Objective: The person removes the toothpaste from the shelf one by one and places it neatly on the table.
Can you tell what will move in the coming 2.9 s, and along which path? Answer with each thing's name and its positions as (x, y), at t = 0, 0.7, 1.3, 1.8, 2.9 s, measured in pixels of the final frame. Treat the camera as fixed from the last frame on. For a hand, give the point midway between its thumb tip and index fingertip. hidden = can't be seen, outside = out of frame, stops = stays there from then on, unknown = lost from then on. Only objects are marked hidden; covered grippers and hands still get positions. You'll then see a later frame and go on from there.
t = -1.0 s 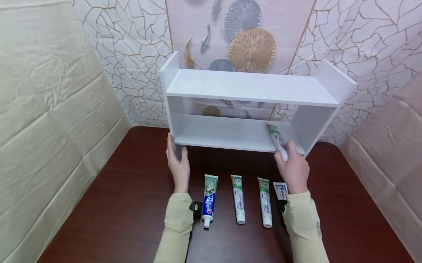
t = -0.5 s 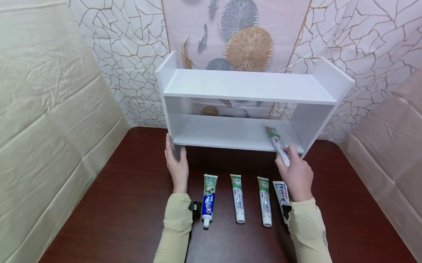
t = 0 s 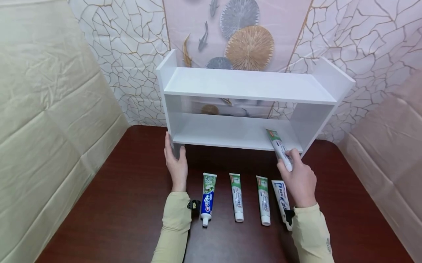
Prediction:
green and white toothpaste tube: (280, 150) (290, 165) (300, 187) (310, 200) (300, 205)
right hand: (287, 157) (298, 172) (309, 192) (317, 201) (307, 211)

